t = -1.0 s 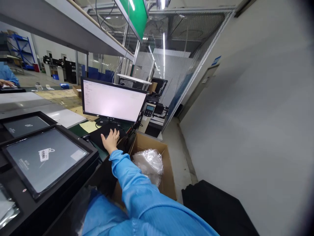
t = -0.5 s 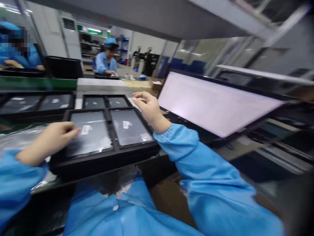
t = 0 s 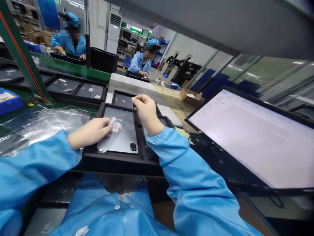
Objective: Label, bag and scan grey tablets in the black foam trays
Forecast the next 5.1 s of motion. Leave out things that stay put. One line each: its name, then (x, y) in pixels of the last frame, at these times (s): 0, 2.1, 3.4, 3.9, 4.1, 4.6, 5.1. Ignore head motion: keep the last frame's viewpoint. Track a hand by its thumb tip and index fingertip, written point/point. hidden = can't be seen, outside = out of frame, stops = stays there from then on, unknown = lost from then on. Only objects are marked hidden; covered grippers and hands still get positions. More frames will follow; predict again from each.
grey tablet: (153, 149) (153, 149) (153, 149) (153, 149) (153, 149) (156, 127) (154, 128)
clear plastic bag: (172, 138) (172, 138) (151, 127) (118, 119) (103, 116) hidden hidden
white barcode label: hidden hidden (161, 130) (162, 129) (162, 129) (185, 117) (169, 130)
left hand: (117, 127)/(112, 132) (140, 129)/(135, 130) (146, 116)/(141, 118) unknown
right hand: (130, 97)/(131, 101) (138, 107)/(140, 109) (154, 129)/(158, 126) (155, 131)/(159, 127) (156, 132)/(159, 126) (179, 117)/(183, 113) (173, 117)/(175, 117)

